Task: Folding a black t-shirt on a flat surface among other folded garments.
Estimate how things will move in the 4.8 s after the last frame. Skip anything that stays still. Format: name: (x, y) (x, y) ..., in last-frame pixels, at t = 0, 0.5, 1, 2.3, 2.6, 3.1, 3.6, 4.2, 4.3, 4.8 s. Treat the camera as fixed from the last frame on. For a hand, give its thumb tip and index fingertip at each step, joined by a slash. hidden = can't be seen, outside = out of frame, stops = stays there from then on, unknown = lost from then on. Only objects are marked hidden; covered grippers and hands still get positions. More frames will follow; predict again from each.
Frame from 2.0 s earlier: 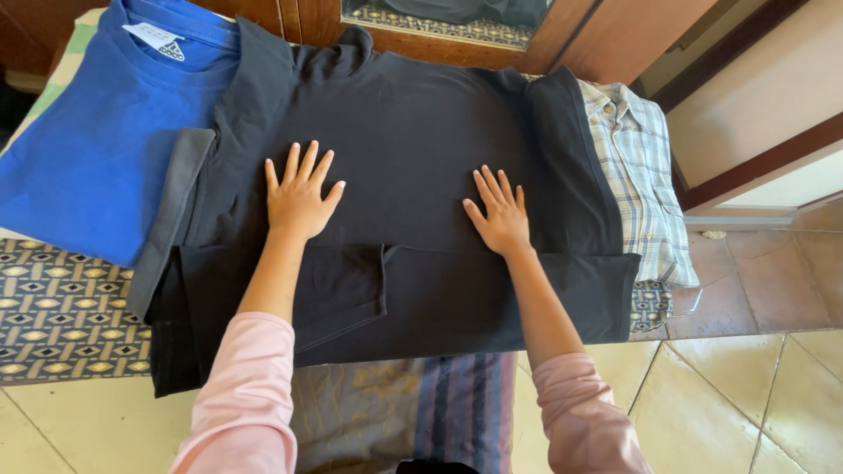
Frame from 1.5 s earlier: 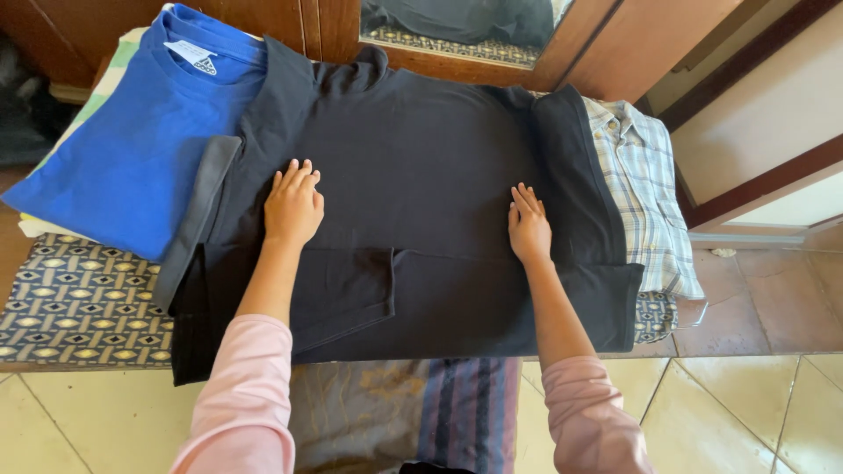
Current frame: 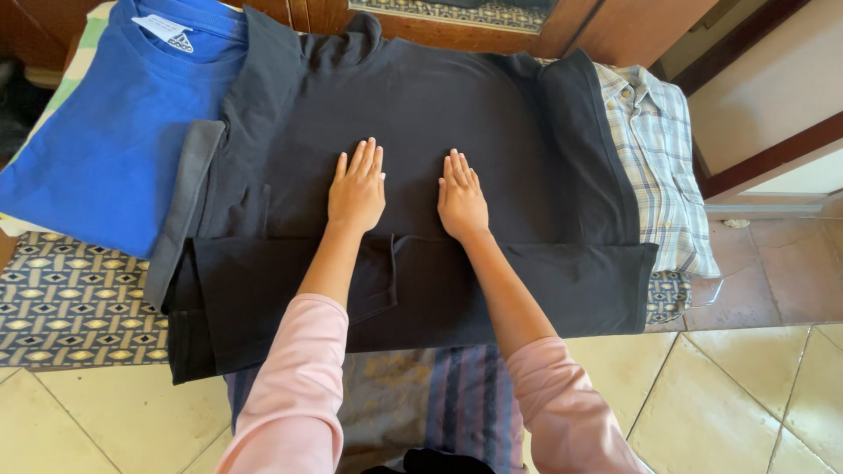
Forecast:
left hand: (383, 174)/(378, 144) (330, 173)/(326, 144) (309, 171)/(303, 145) (385, 215)/(375, 195) (379, 219)/(371, 197) (316, 222)/(311, 196) (304, 221)/(297, 197) (360, 272)/(346, 237) (355, 277)/(344, 240) (291, 282)/(287, 245)
right hand: (441, 178)/(449, 155) (491, 183)/(496, 162) (522, 187)/(530, 167) (408, 223)/(418, 196) (419, 232)/(423, 206) (496, 235)/(497, 210) (517, 240)/(529, 217) (409, 287)/(411, 253) (421, 288)/(422, 254) (521, 276)/(522, 247)

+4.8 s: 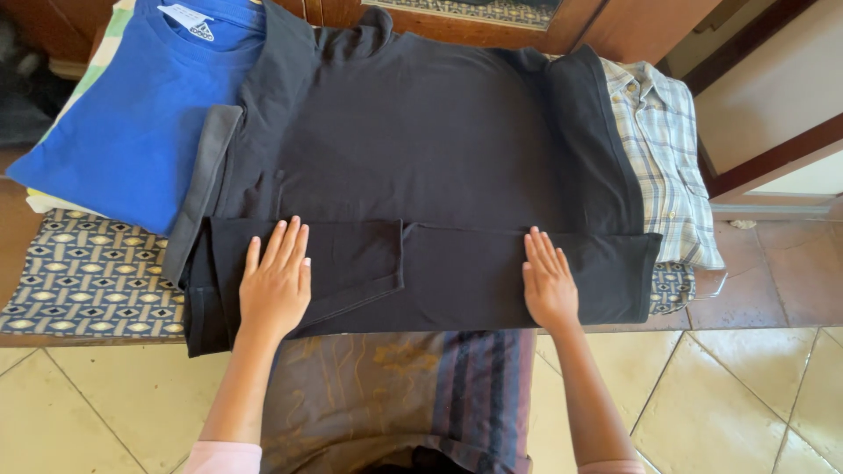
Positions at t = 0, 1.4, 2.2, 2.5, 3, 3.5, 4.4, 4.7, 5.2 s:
left hand: (307, 260)/(303, 225) (368, 263)/(365, 226) (320, 215)/(315, 185) (353, 200)/(349, 173) (403, 172)/(400, 142) (369, 136)/(365, 109) (414, 154)/(411, 122) (382, 137)/(369, 106) (365, 128)/(346, 93)
right hand: (528, 262)/(529, 234) (458, 260)/(463, 225) (523, 221)/(530, 195) (482, 213)/(495, 186) (424, 178)/(428, 149) (456, 145)/(465, 117) (420, 159)/(418, 128) (452, 144)/(459, 114) (507, 121)/(527, 105)

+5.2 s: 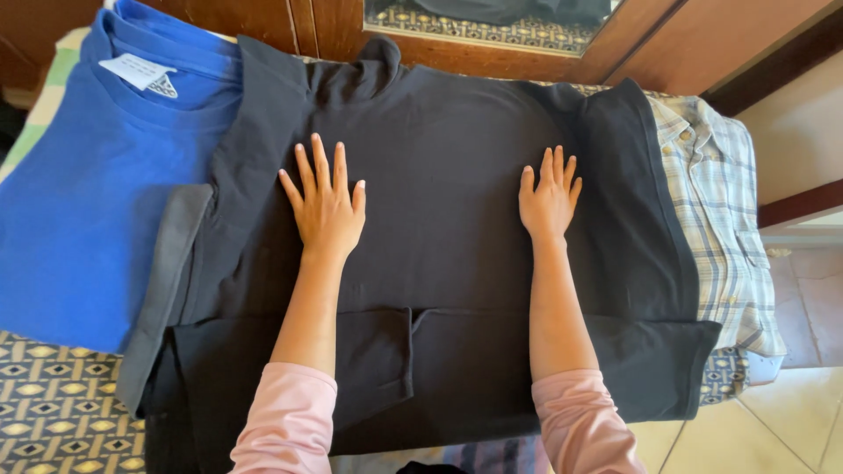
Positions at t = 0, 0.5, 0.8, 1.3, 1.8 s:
left hand: (360, 184)/(337, 144) (390, 195)/(384, 159) (372, 187)/(355, 150) (352, 184)/(327, 150) (371, 188)/(355, 152)
right hand: (527, 169)/(550, 149) (410, 214)/(406, 179) (440, 191)/(443, 155) (497, 175)/(513, 152) (436, 185)/(449, 148)

